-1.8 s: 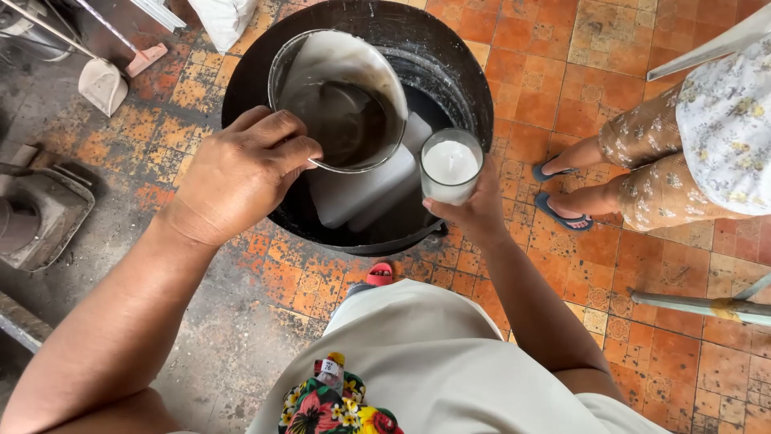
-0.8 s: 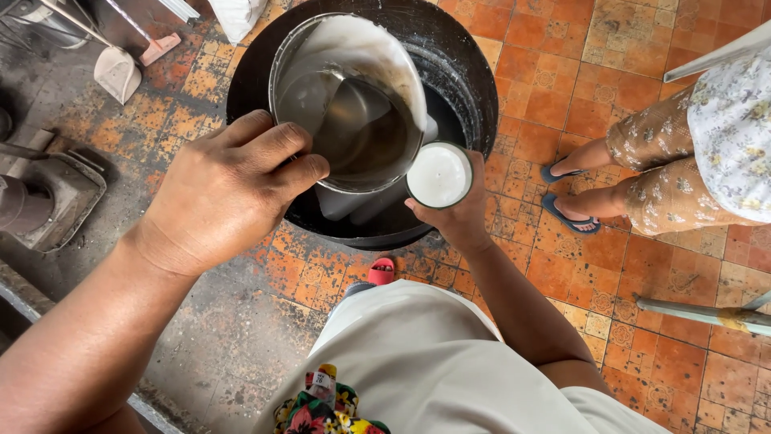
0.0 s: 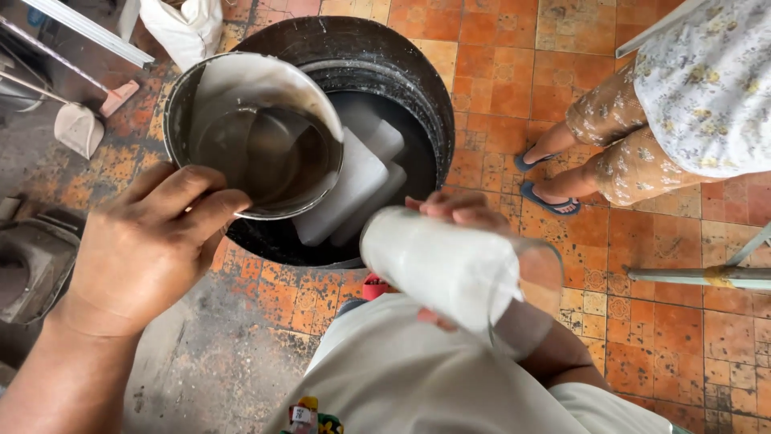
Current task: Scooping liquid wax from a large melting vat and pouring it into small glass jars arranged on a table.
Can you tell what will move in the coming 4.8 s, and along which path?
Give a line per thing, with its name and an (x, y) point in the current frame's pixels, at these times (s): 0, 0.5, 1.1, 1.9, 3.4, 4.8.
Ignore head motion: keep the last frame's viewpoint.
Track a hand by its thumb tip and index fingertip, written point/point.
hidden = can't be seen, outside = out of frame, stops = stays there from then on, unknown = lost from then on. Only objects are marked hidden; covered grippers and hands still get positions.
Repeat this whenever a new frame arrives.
wax-coated metal pouring cup: (254, 135) (277, 140) (283, 145) (286, 141) (282, 152) (268, 162)
white candle in glass jar: (458, 275) (404, 197) (389, 192) (387, 191) (380, 199) (370, 207)
left hand: (209, 206)/(240, 201) (218, 206)/(257, 209) (220, 202)/(254, 220) (221, 201)/(249, 224) (226, 210)/(246, 238) (210, 222)/(234, 248)
right hand: (429, 320)/(463, 215) (381, 234)/(407, 174) (370, 229)/(394, 171) (368, 228)/(392, 169) (362, 239)/(387, 177) (355, 247)/(373, 184)

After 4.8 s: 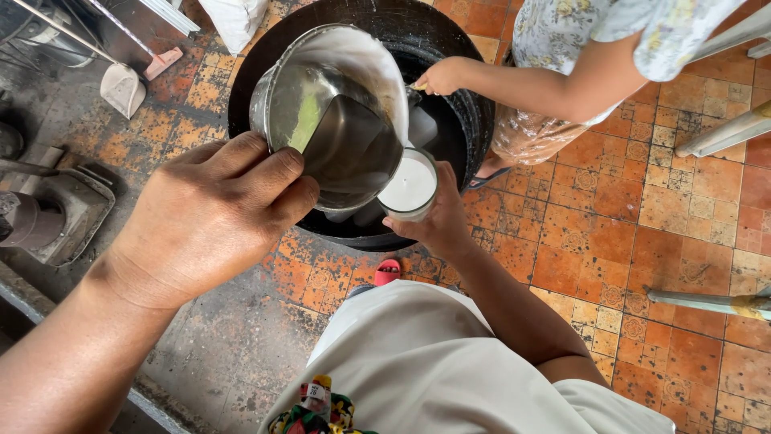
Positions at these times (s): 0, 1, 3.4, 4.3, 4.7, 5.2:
wax-coated metal pouring cup: (330, 117) (324, 149) hidden hidden outside outside
white candle in glass jar: (408, 184) (462, 215) outside outside outside outside
left hand: (269, 168)/(288, 196) (296, 183)/(300, 186) unknown
right hand: (388, 222)/(414, 162) (424, 239)/(470, 192) outside outside outside outside

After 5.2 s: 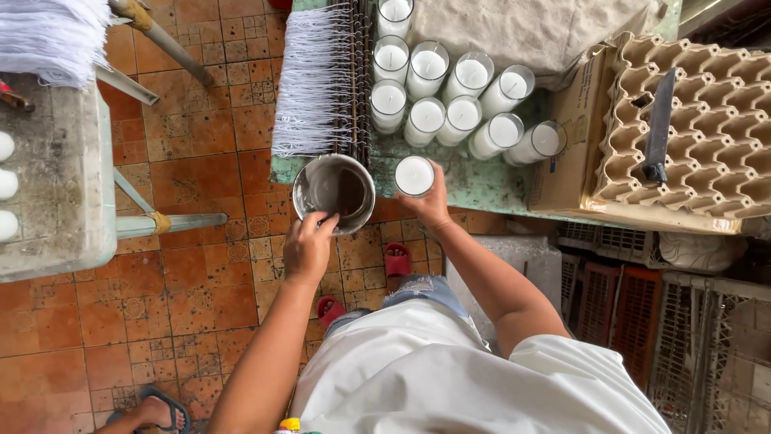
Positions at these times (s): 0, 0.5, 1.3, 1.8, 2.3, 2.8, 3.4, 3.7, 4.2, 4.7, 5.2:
wax-coated metal pouring cup: (334, 193) (352, 171) (345, 160) (338, 148) (344, 140) (334, 129) (338, 98) (344, 92) (347, 93) (342, 92) (340, 96)
white candle in glass jar: (414, 176) (413, 166) (415, 170) (416, 168) (412, 169) (442, 167) (588, 73) (578, 72) (547, 93) (537, 104) (533, 108)
left hand: (329, 232)/(336, 220) (349, 211)/(356, 196) (338, 198)/(348, 184) (326, 187)/(337, 174) (325, 178)/(337, 168) (313, 168)/(323, 162) (320, 144)/(336, 131) (329, 139)/(346, 126) (337, 140)/(353, 125) stops
right hand: (395, 197)/(424, 160) (398, 185)/(424, 149) (398, 182)/(424, 147) (394, 181)/(432, 140) (399, 187)/(419, 142) (433, 185)/(453, 134) (577, 92)/(619, 22) (573, 89)/(600, 31) (542, 107)/(563, 60) (529, 116)/(555, 75) (528, 120)/(552, 79)

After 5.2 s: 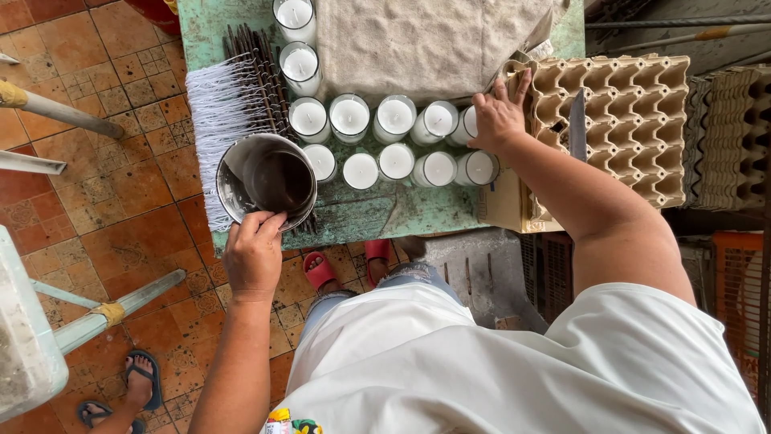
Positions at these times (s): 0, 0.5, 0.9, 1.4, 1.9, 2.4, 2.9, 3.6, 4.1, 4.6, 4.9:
wax-coated metal pouring cup: (266, 183) (271, 187) (269, 190) (266, 194) (257, 181) (258, 195) (256, 200) (225, 252) outside outside outside
white candle in glass jar: (436, 122) (436, 122) (436, 122) (432, 120) (489, 119) (380, 232) (364, 222) (371, 211) (296, 332) outside outside
left hand: (274, 230)/(282, 214) (279, 235)/(287, 217) (278, 236)/(285, 220) (279, 241)/(285, 231) (270, 233)/(276, 226) (270, 241)/(276, 237) (268, 245)/(275, 242) (252, 294)/(252, 291) outside outside outside
right hand: (461, 146)/(477, 101) (463, 144)/(476, 96) (434, 138)/(448, 77) (424, 138)/(445, 98) (485, 151)/(514, 72) (380, 252)/(386, 208) (360, 242)/(369, 199) (352, 230)/(375, 197) (309, 356)/(289, 330) outside outside

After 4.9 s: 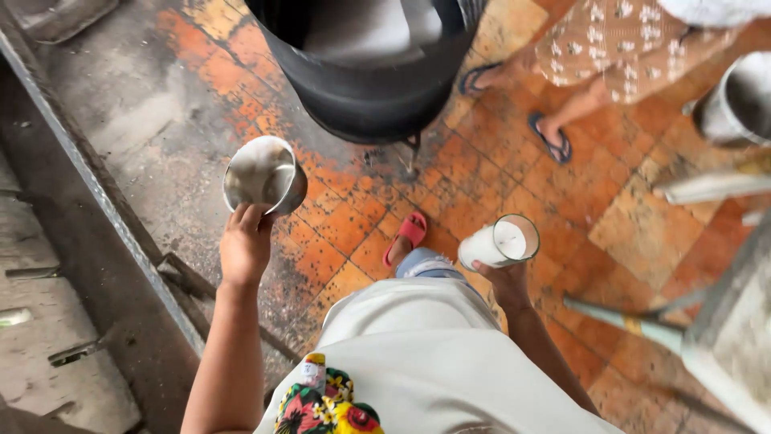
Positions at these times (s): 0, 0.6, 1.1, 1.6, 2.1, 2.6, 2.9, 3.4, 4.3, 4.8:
wax-coated metal pouring cup: (264, 178) (242, 31) outside outside outside outside outside outside outside outside
white candle in glass jar: (500, 244) (430, 38) (410, 43) (407, 27) (406, 29) (390, 17) (383, 15) (375, 12) stops
left hand: (276, 215)/(270, 211) (248, 74)/(246, 70) outside (322, 5)/(318, 12) outside outside outside outside outside outside
right hand: (469, 263)/(498, 227) (399, 48)/(432, 12) (381, 46)/(423, 24) (381, 28)/(424, 14) (380, 32)/(423, 16) (363, 30)/(409, 18) (356, 28)/(403, 13) (349, 29)/(390, 8) stops

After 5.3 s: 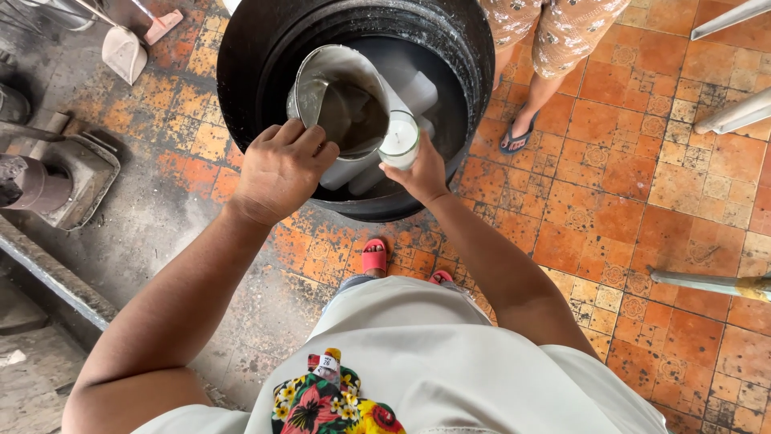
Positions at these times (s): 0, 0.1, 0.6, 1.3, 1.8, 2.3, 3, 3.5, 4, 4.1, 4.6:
wax-coated metal pouring cup: (340, 104) (339, 103) (338, 103) (340, 103) (340, 102) (341, 101) (340, 100) (341, 100) (334, 100) (324, 96) (288, 96)
left hand: (320, 140)/(319, 160) (319, 140)/(319, 160) (319, 140)/(317, 160) (322, 141)/(318, 160) (323, 141)/(318, 161) (323, 140)/(318, 161) (321, 140)/(319, 160) (322, 140)/(319, 159) (314, 138)/(318, 151) (307, 138)/(310, 147) (279, 140)/(281, 142)

